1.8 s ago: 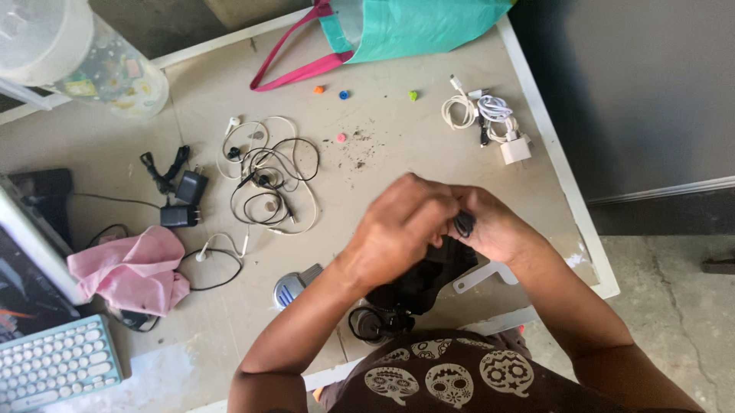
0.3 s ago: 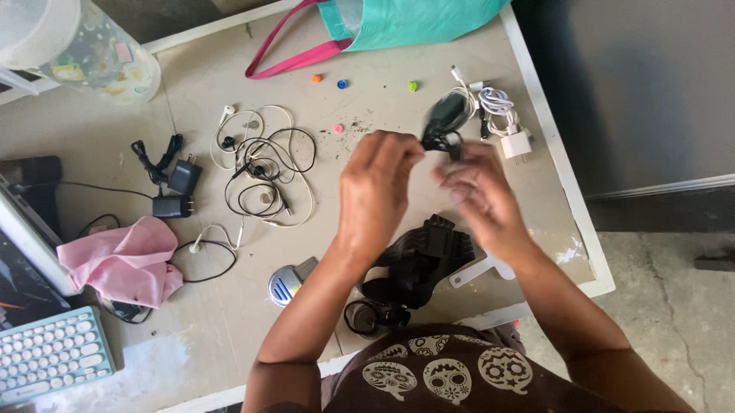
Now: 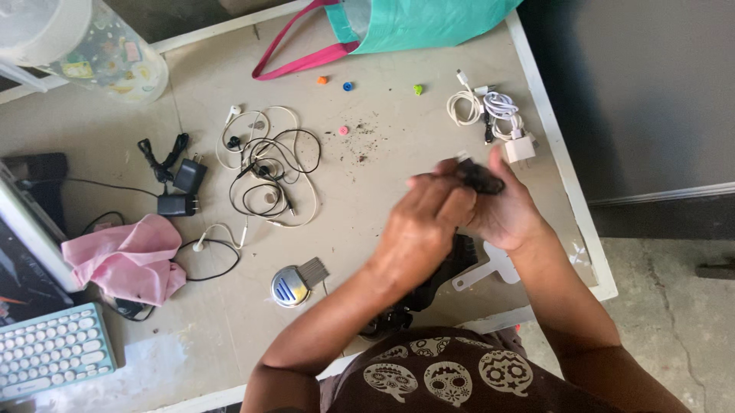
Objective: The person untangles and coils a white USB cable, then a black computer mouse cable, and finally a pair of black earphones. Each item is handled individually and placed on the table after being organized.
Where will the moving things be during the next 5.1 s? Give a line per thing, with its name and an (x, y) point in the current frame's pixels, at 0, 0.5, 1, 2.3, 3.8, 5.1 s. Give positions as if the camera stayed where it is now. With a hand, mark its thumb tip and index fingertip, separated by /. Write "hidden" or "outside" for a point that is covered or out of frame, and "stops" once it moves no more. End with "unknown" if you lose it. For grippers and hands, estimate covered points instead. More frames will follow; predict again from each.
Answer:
black wired computer mouse: (480, 178) (508, 120) (530, 83) (487, 100) stops
black strap harness: (436, 275) (436, 275) (440, 254) (191, 263) (178, 302) (178, 302)
black earphones: (271, 170) (271, 170) (271, 170) (271, 170) (331, 175) (332, 155)
white earphones: (269, 174) (269, 174) (269, 174) (269, 174) (269, 174) (335, 187)
left hand: (454, 201)/(463, 194) (441, 203)/(438, 188) (455, 278)/(439, 214) (176, 254)/(166, 238) (304, 192)/(318, 180) (122, 199)/(184, 201)
right hand: (498, 153)/(445, 170) (476, 168)/(466, 181) (492, 128)/(510, 133) (372, 219)/(372, 211) (399, 191)/(396, 188) (422, 160)/(418, 163)

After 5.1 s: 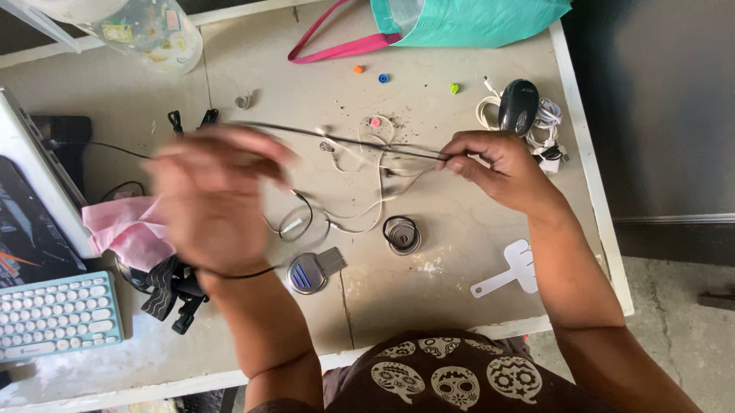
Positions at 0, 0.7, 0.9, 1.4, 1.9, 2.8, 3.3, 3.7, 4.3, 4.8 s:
black earphones: (367, 146) (389, 158) (422, 163) (428, 166) (450, 143) (473, 139) (475, 175) (471, 181) (496, 152) (612, 121)
white earphones: (365, 178) (388, 180) (390, 176) (393, 159) (408, 170) (401, 168) (360, 165) (360, 165) (360, 165) (394, 180)
left hand: (160, 167)/(221, 176) (312, 174)/(333, 158) (385, 173)/(391, 149) (424, 191)/(429, 183) (405, 186)/(377, 109) (431, 161)/(427, 117) (472, 193)/(468, 167) (464, 191)/(458, 168) (491, 195)/(502, 132) (385, 150)/(388, 148)
right hand: (450, 161)/(445, 164) (471, 121)/(461, 132) (465, 117)/(459, 125) (472, 125)/(466, 130) (500, 119)/(497, 112) (514, 120)/(506, 125) (513, 132)/(512, 136) (485, 172)/(483, 160) (565, 160)/(536, 179) outside

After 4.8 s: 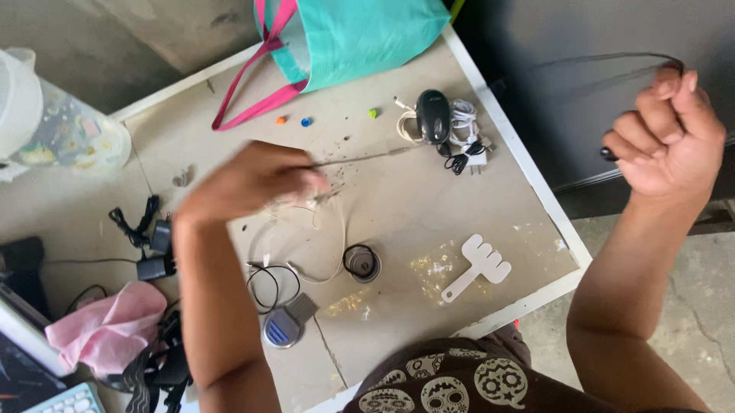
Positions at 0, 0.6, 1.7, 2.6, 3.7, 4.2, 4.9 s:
black earphones: (505, 109) (418, 192) (376, 191) (380, 189) (418, 181) (439, 171) (450, 154)
white earphones: (322, 218) (371, 209) (374, 182) stops
left hand: (309, 191)/(315, 187) (396, 6)/outside (333, 192)/(314, 128) (302, 201)/(307, 195) (376, 210)/(386, 201) (422, 205)/(420, 199) (398, 218)/(424, 206)
right hand: (691, 76)/(668, 112) (418, 172)/(404, 193) (412, 189)/(424, 219) (466, 189)/(436, 185) (437, 162)/(434, 165) (448, 161)/(442, 174) (465, 147)/(446, 146)

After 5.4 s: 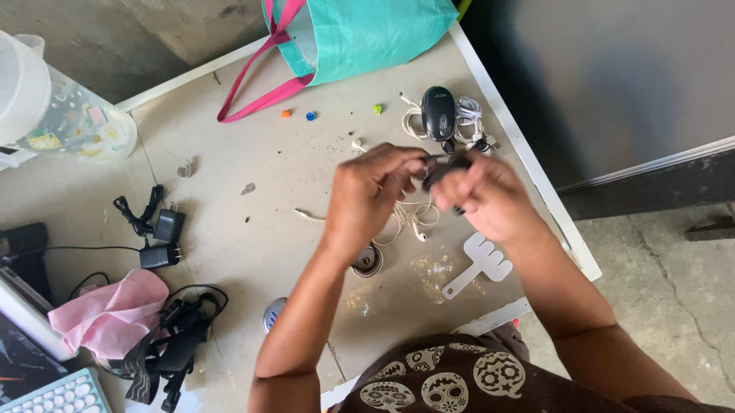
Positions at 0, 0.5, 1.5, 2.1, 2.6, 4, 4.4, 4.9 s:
black earphones: (443, 170) (425, 159) (431, 208) (438, 200) (442, 181) (426, 171) (418, 180) (396, 171)
left hand: (414, 166)/(424, 153) (422, 194)/(423, 186) (420, 201)/(430, 177) (432, 196)/(439, 193) (447, 207)/(428, 176) (421, 192)/(420, 166) (399, 176)/(393, 169) (376, 159)/(370, 154)
right hand: (480, 168)/(468, 193) (439, 170)/(423, 164) (426, 197)/(437, 178) (450, 186)/(458, 175) (449, 174)/(466, 168) (438, 171)/(448, 157) (421, 198)/(427, 173) (411, 191)/(418, 155)

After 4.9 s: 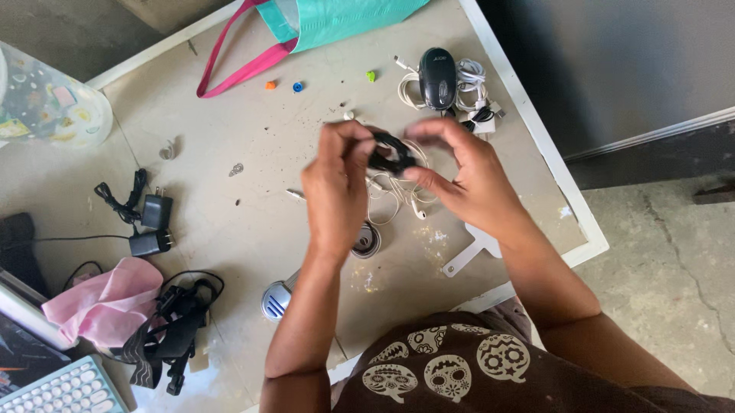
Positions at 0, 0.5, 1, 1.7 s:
black earphones: (389, 154) (330, 132) (353, 130) (353, 130)
left hand: (367, 142)/(360, 137) (317, 123)/(312, 114) (362, 206)/(353, 176) (381, 211)/(336, 174)
right hand: (405, 175)/(412, 136) (431, 191)/(418, 173) (432, 165)/(424, 144) (384, 218)/(387, 162)

